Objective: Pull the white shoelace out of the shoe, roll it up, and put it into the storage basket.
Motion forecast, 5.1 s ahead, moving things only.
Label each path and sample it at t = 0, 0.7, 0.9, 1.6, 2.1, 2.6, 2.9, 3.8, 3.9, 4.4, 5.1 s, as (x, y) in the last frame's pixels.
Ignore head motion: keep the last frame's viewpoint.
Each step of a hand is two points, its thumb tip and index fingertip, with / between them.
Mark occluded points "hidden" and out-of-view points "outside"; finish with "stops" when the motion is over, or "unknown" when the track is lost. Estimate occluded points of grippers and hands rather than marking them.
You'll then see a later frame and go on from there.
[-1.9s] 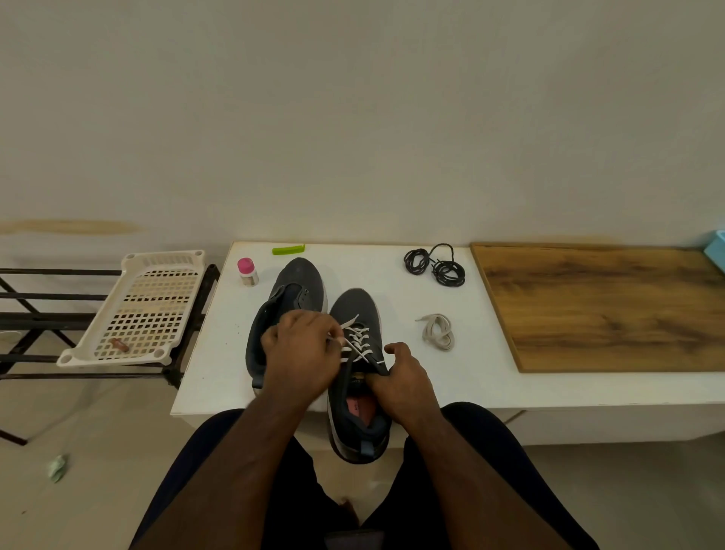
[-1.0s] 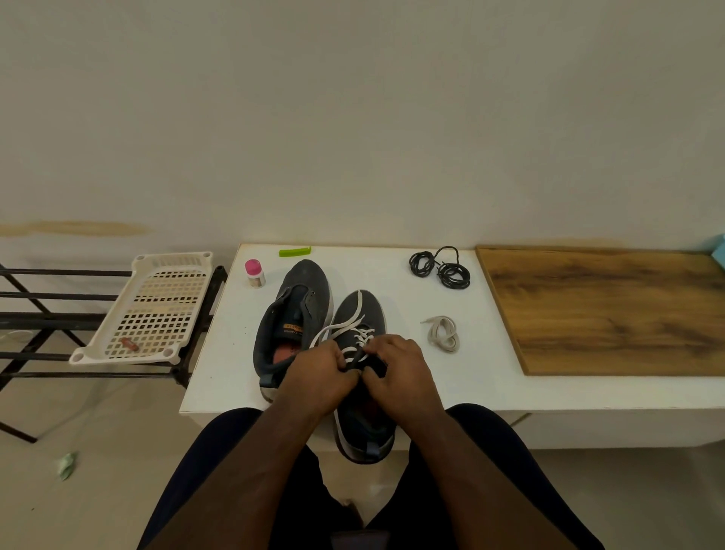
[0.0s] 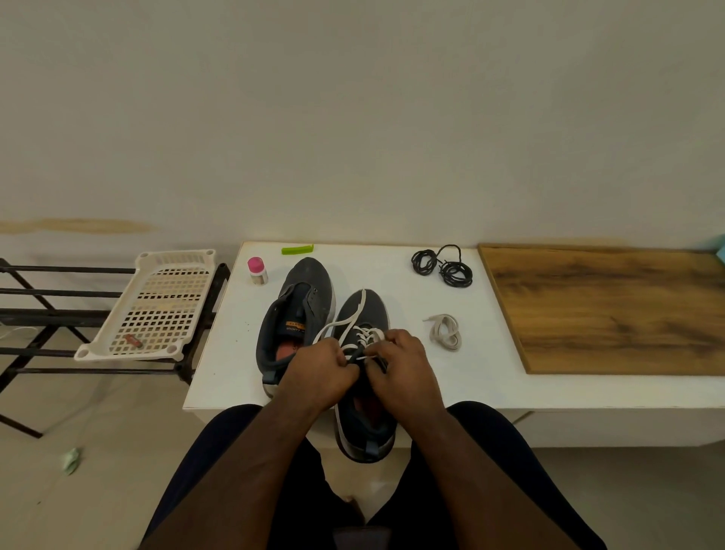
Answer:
left hand: (354, 364)/(344, 368) (352, 363)/(343, 367) (352, 363)/(343, 367) (353, 364)/(339, 367) (366, 359)/(348, 357) (350, 366)/(343, 357) (368, 352)/(377, 336) (351, 337)/(352, 342) (339, 336)/(341, 338) (333, 331)/(339, 335) (354, 344)/(353, 323)
right hand: (371, 359)/(366, 349) (390, 345)/(386, 331) (368, 362)/(363, 352) (405, 331)/(400, 333) (369, 370)/(378, 354) (387, 365)/(395, 361) (381, 365)/(392, 365) stops

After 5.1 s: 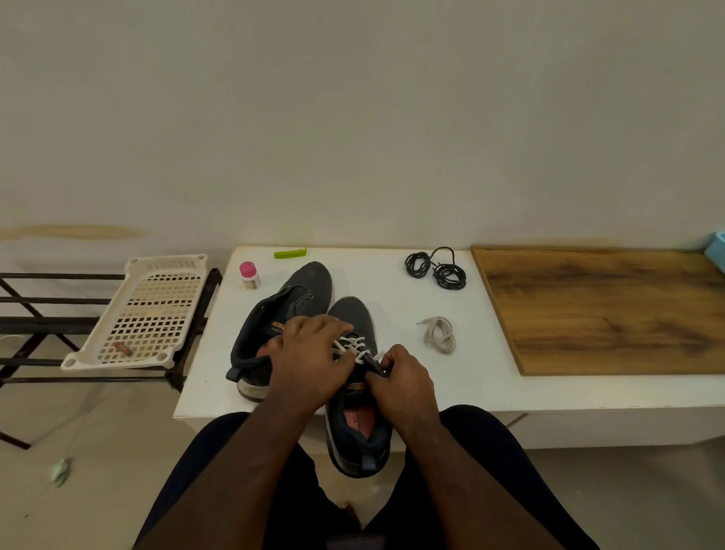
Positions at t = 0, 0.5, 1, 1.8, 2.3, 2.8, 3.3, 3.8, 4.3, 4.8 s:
left hand: (347, 349)/(346, 328) (336, 345)/(340, 333) (332, 344)/(334, 330) (352, 352)/(352, 348) (357, 358)/(353, 350) (362, 360)/(359, 349) (357, 357)/(355, 354) (352, 351)/(350, 355) (355, 356)/(350, 353) (335, 339)/(334, 345)
right hand: (371, 371)/(383, 371) (372, 371)/(383, 371) (370, 371)/(381, 371) (372, 372)/(383, 373) (370, 371)/(382, 372) (368, 369)/(383, 367) (363, 363)/(382, 350) (364, 363)/(381, 351) (367, 366)/(376, 360) (373, 365)/(379, 357)

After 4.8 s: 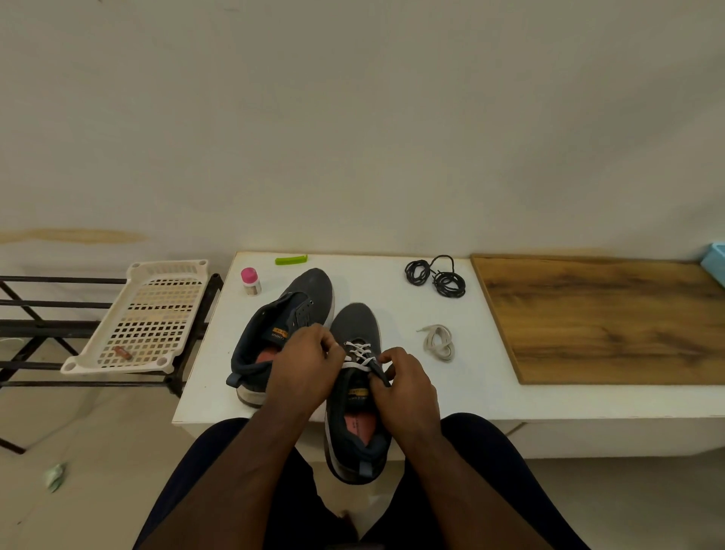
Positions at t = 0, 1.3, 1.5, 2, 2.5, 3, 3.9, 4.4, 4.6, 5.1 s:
left hand: (335, 345)/(334, 352) (340, 365)/(335, 374) stops
right hand: (372, 372)/(378, 364) (367, 361)/(366, 366) (372, 358)/(372, 357) (371, 361)/(366, 356) (370, 360)/(366, 352) (362, 367)/(360, 360) (377, 358)/(372, 362) (371, 356)/(368, 364) (377, 349)/(376, 353) (377, 351)/(371, 356)

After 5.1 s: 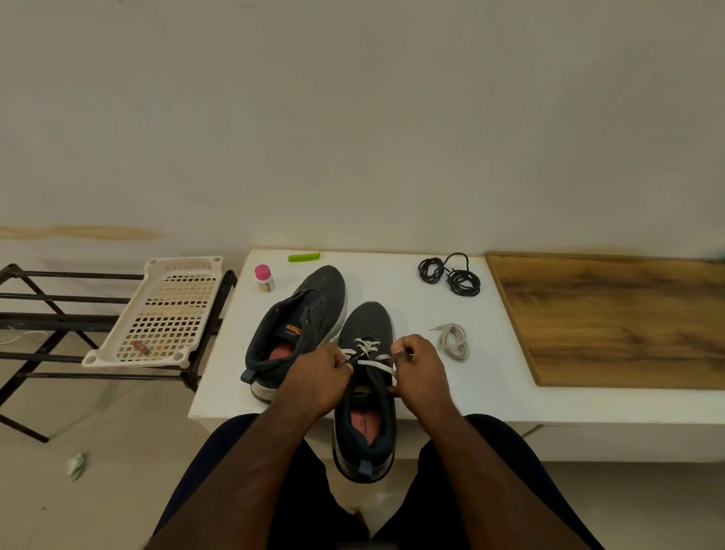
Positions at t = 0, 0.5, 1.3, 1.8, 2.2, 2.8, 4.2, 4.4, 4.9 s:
left hand: (348, 363)/(343, 371) (348, 363)/(343, 371) (348, 362)/(342, 369) (349, 362)/(342, 369) (349, 362)/(343, 370) (350, 363)/(343, 370) (353, 368)/(345, 367) (360, 376)/(353, 368) (353, 383)/(349, 371)
right hand: (391, 350)/(384, 355) (387, 360)/(379, 360) (388, 351)/(384, 342) (390, 349)/(384, 351) (382, 356)/(376, 361) (379, 361)/(372, 361) (395, 362)/(400, 343) (371, 381)/(384, 365) (396, 380)/(400, 377)

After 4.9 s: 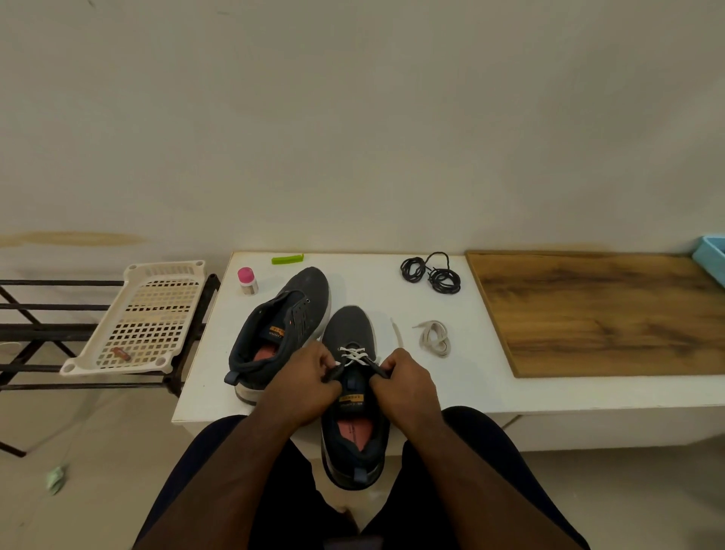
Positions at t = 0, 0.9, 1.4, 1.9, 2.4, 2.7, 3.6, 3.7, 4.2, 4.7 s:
left hand: (337, 381)/(333, 369) (345, 362)/(352, 344) (335, 348)/(337, 341) (313, 340)/(316, 336) (322, 340)/(322, 343) (352, 364)/(349, 345) (330, 344)/(332, 347) (315, 340)/(316, 342) (345, 357)/(345, 361) (354, 368)/(335, 366)

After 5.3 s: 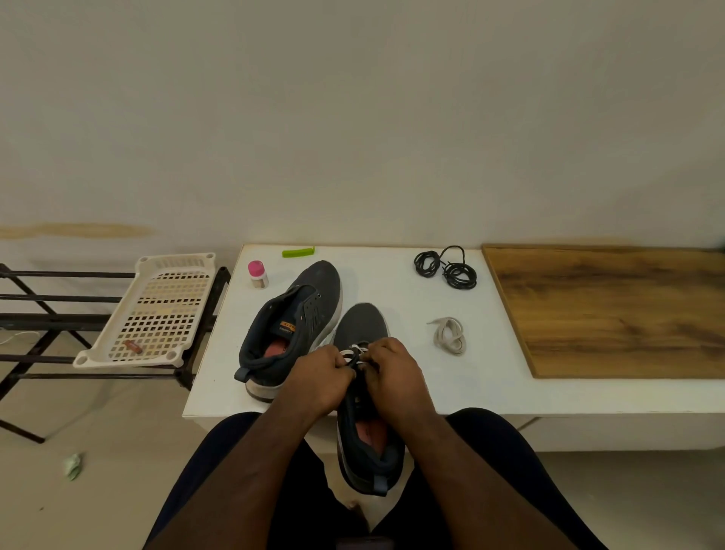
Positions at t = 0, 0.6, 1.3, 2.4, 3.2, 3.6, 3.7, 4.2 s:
right hand: (367, 361)/(363, 360) (388, 351)/(380, 346) (394, 352)/(386, 349) (370, 362)/(366, 364) (366, 362)/(364, 356) (366, 360)/(364, 360) (373, 357)/(369, 363) (385, 351)/(380, 355)

